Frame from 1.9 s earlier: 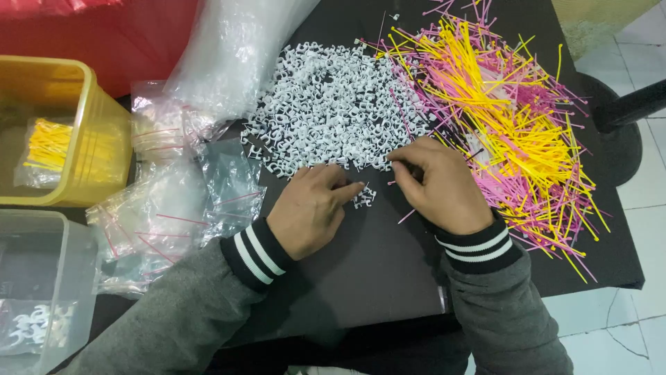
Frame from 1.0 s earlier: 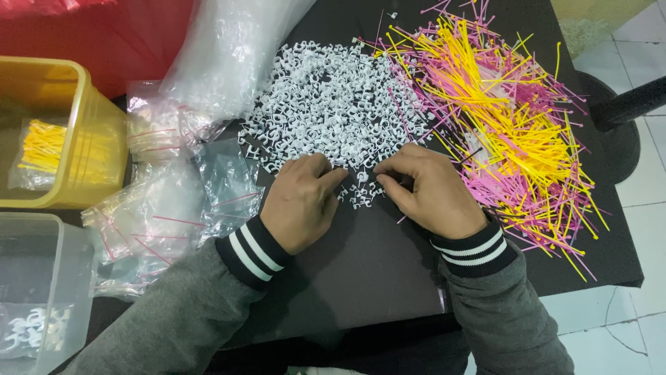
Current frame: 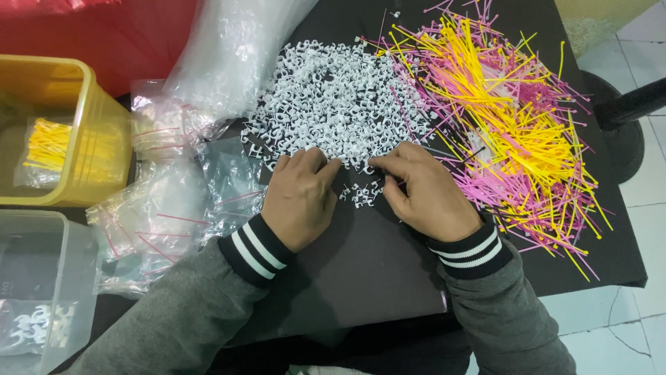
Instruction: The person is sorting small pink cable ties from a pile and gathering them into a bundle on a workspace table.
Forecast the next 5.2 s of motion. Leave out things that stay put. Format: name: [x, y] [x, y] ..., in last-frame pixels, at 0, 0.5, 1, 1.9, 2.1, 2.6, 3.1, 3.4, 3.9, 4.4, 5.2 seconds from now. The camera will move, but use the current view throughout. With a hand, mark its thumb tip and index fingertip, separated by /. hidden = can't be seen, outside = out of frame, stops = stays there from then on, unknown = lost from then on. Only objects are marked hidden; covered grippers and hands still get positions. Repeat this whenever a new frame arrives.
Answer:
left hand: [323, 186]/[337, 165] [327, 190]/[346, 175] [320, 182]/[337, 164] [356, 189]/[367, 163] [360, 193]/[369, 169] [351, 183]/[359, 155] [341, 197]/[352, 180] [339, 199]/[351, 183] [337, 197]/[349, 179] [338, 199]/[355, 171] [342, 207]/[358, 179]
right hand: [386, 177]/[371, 163] [389, 173]/[373, 163] [368, 187]/[353, 178] [399, 169]/[385, 160] [396, 173]/[382, 167] [394, 171]/[377, 163] [394, 170]/[379, 156] [396, 173]/[378, 165] [402, 166]/[386, 156] [401, 173]/[387, 166] [397, 198]/[388, 188]

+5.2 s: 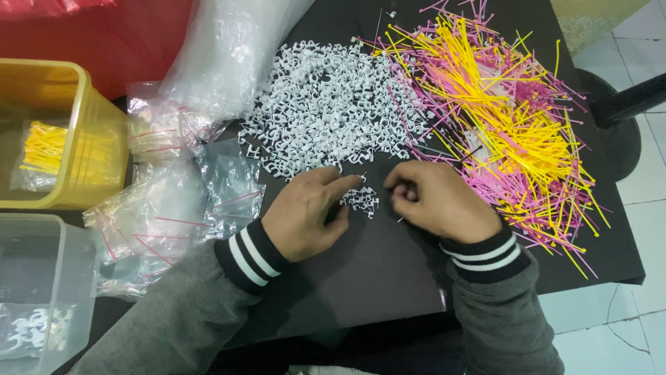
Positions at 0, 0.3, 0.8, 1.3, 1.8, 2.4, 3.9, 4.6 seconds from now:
left hand: [342, 208]/[358, 180] [363, 215]/[374, 185] [356, 208]/[364, 188] [352, 205]/[363, 189] [345, 199]/[358, 185] [334, 208]/[344, 194] stops
right hand: [397, 198]/[387, 188] [412, 179]/[411, 166] [396, 170]/[389, 158] [396, 166]/[387, 151] [389, 182]/[380, 172] [401, 177]/[389, 164] [413, 164]/[409, 158] [391, 202]/[383, 188]

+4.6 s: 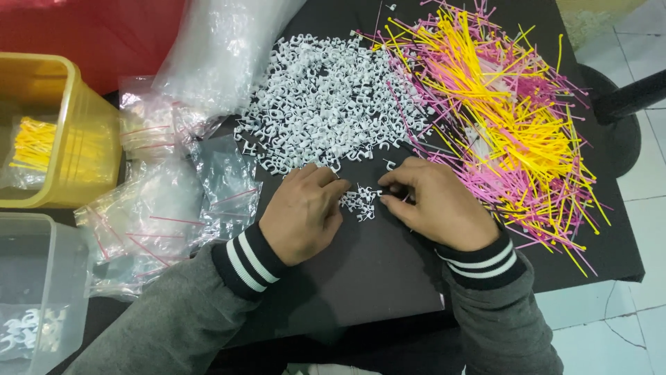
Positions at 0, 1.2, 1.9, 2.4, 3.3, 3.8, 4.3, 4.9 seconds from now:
left hand: [332, 206]/[345, 190] [307, 187]/[318, 171] [311, 190]/[322, 177] [308, 189]/[320, 178] [307, 196]/[319, 188] [321, 202]/[332, 193] [327, 212]/[338, 192] [330, 207]/[346, 180]
right hand: [388, 199]/[380, 185] [355, 183]/[335, 177] [363, 175]/[349, 167] [365, 176]/[350, 169] [361, 191]/[332, 183] [371, 185]/[342, 173] [381, 221]/[367, 181] [370, 211]/[359, 183]

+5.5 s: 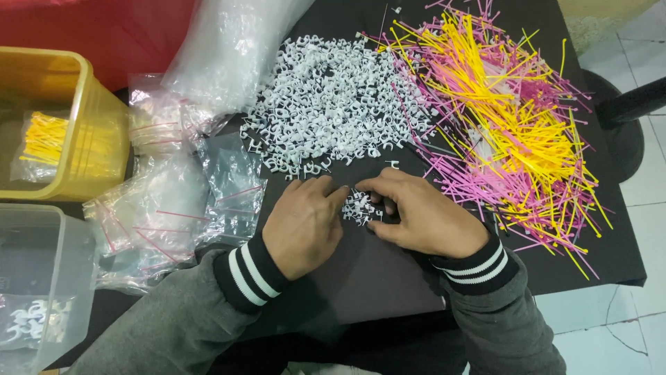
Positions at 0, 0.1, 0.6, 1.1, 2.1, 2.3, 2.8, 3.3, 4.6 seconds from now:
small clear zip bag: [233, 181] [233, 181] [233, 181] [233, 181] [233, 181] [233, 181] [233, 181] [227, 171] [335, 160]
left hand: [332, 217]/[346, 192] [333, 216]/[347, 193] [337, 224]/[350, 196] [345, 235]/[353, 200] [346, 235]/[353, 199] [348, 231]/[355, 196] [229, 208]/[228, 192] [224, 180]/[225, 177] [359, 184]/[350, 134]
right hand: [373, 224]/[359, 188] [372, 224]/[358, 193] [383, 218]/[366, 190] [378, 218]/[366, 196] [380, 216]/[373, 203] [380, 209]/[372, 195] [379, 171]/[375, 165] [377, 169]/[374, 163] [349, 153]/[359, 157]

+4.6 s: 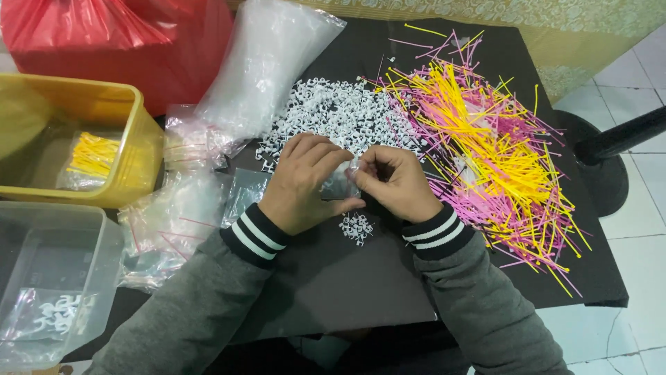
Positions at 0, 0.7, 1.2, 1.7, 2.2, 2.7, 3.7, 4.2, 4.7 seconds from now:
small clear zip bag: [339, 180] [334, 177] [334, 178] [340, 172] [345, 177] [347, 182] [350, 194] stops
small batch of white cable clips: [356, 227] [356, 227] [356, 227] [356, 227] [352, 231] [349, 234] [382, 193] [362, 191] [346, 196]
left hand: [360, 200]/[352, 155] [353, 196]/[345, 148] [350, 190]/[345, 154] [348, 187]/[338, 152] [354, 192]/[341, 157] [356, 199]/[346, 165] [363, 217]/[358, 176] stops
right hand: [351, 172]/[360, 176] [346, 176]/[348, 179] [345, 176]/[339, 173] [370, 187]/[360, 180] [337, 247]/[333, 228] [355, 241]/[346, 242] [379, 196]/[381, 178] [365, 195]/[360, 185] [379, 192]/[366, 180]

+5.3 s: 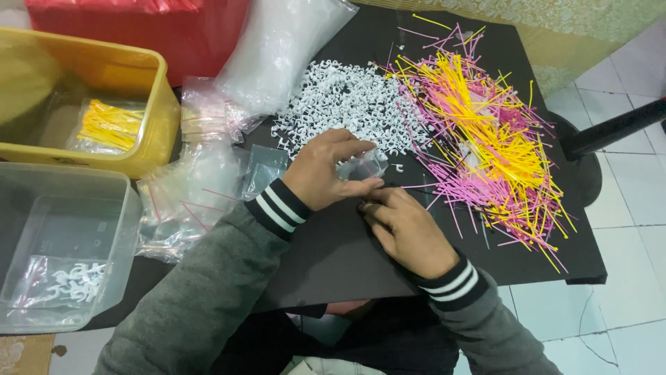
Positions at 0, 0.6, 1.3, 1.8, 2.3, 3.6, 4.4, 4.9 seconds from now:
right hand: [368, 218]/[361, 211] [377, 218]/[365, 216] [398, 193]/[396, 182] [384, 172]/[381, 158] [401, 201]/[394, 187] [407, 210]/[403, 184] [420, 203]/[414, 183] [360, 228]/[360, 205]

